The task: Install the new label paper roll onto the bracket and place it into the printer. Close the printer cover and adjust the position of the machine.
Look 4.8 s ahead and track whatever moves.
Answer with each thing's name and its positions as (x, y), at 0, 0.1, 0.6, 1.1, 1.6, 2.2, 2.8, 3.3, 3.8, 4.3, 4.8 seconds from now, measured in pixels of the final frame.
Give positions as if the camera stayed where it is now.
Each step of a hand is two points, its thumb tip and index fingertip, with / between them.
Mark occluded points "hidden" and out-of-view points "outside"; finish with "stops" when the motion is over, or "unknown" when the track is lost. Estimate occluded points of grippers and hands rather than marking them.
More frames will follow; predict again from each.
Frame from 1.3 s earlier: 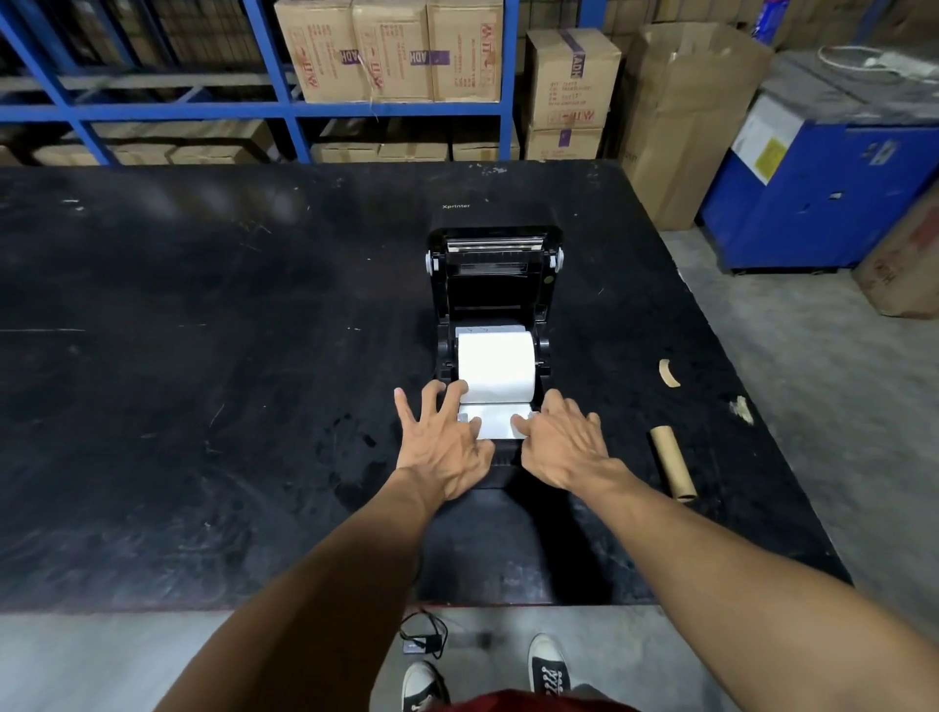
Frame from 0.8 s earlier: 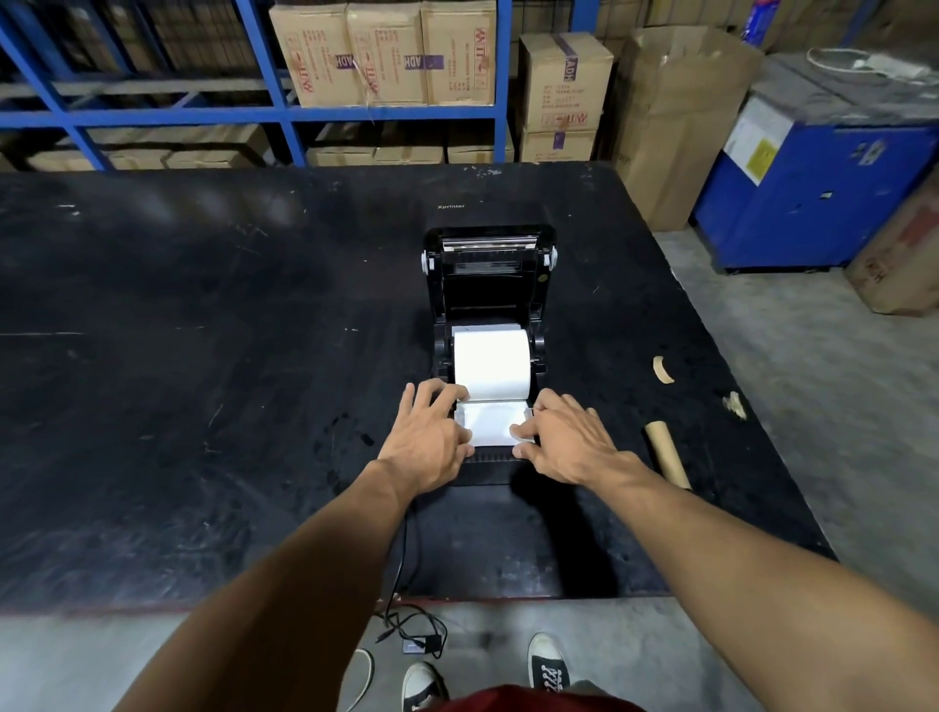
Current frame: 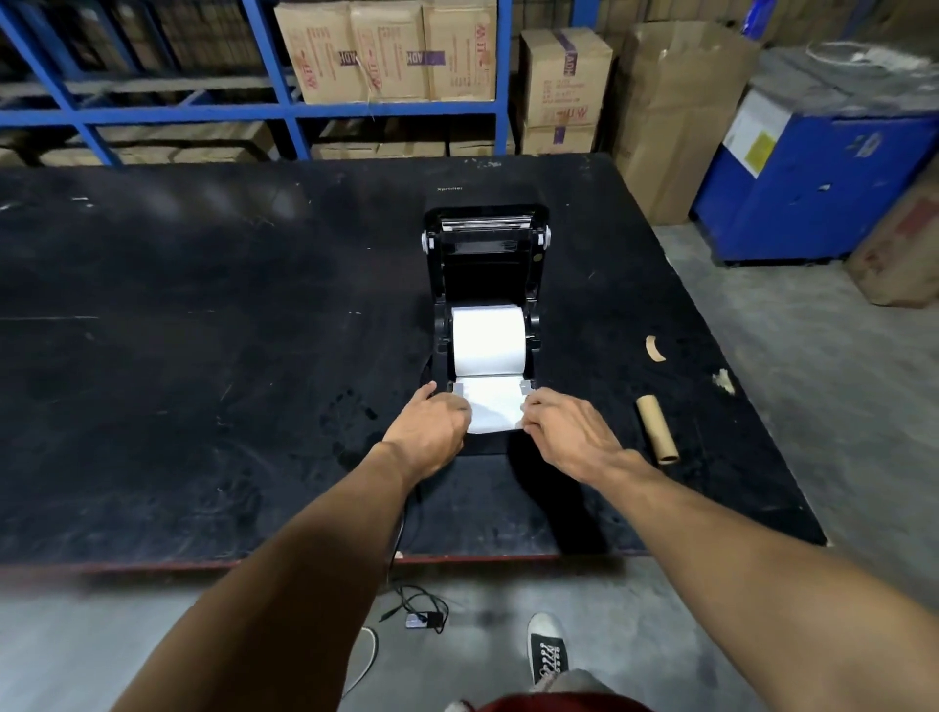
left hand: (456, 421)/(457, 424) (453, 427)/(455, 433) (455, 440)/(454, 450) (442, 426)/(459, 432) (465, 447)/(474, 427) (472, 439)/(469, 433) (469, 447)/(467, 439) (463, 464)/(447, 463) (458, 396)/(450, 395) (460, 227)/(448, 215) (457, 188)/(432, 220)
right hand: (534, 422)/(531, 431) (537, 431)/(535, 443) (531, 451)/(536, 457) (530, 419)/(529, 430) (536, 437)/(515, 429) (532, 447)/(516, 444) (536, 449)/(523, 445) (564, 453)/(541, 450) (566, 403)/(545, 402) (551, 231)/(544, 228) (520, 185)/(538, 225)

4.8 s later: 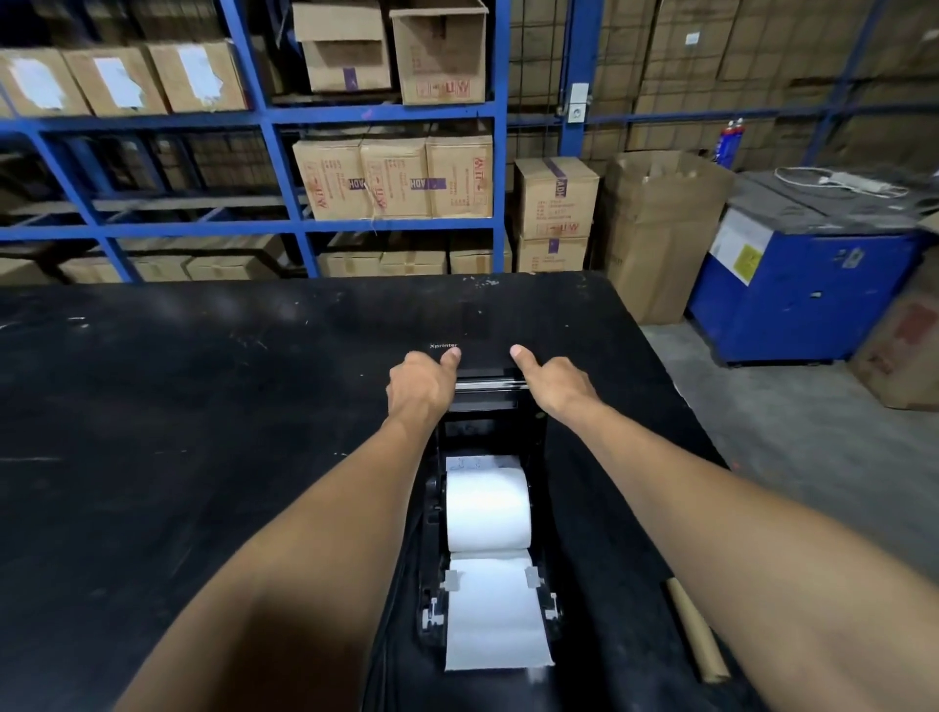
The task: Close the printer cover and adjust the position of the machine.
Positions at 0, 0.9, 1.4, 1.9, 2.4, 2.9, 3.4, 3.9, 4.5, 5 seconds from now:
black label printer with hinged cover: (489, 451) (491, 526) (490, 548) stops
left hand: (450, 346)/(424, 374) (456, 529)/(426, 535) (455, 615)/(425, 611) (423, 593)/(420, 622) (428, 599)/(404, 589) (426, 600)/(403, 591) (429, 597)/(404, 589) (428, 595)/(401, 587) stops
right hand: (518, 344)/(538, 378) (539, 528)/(564, 532) (539, 608)/(559, 603) (562, 587)/(572, 596) (559, 595)/(575, 600) (557, 597)/(579, 589) (554, 596)/(582, 619) (552, 599)/(573, 610) (550, 599)/(574, 594) (552, 599)/(582, 583)

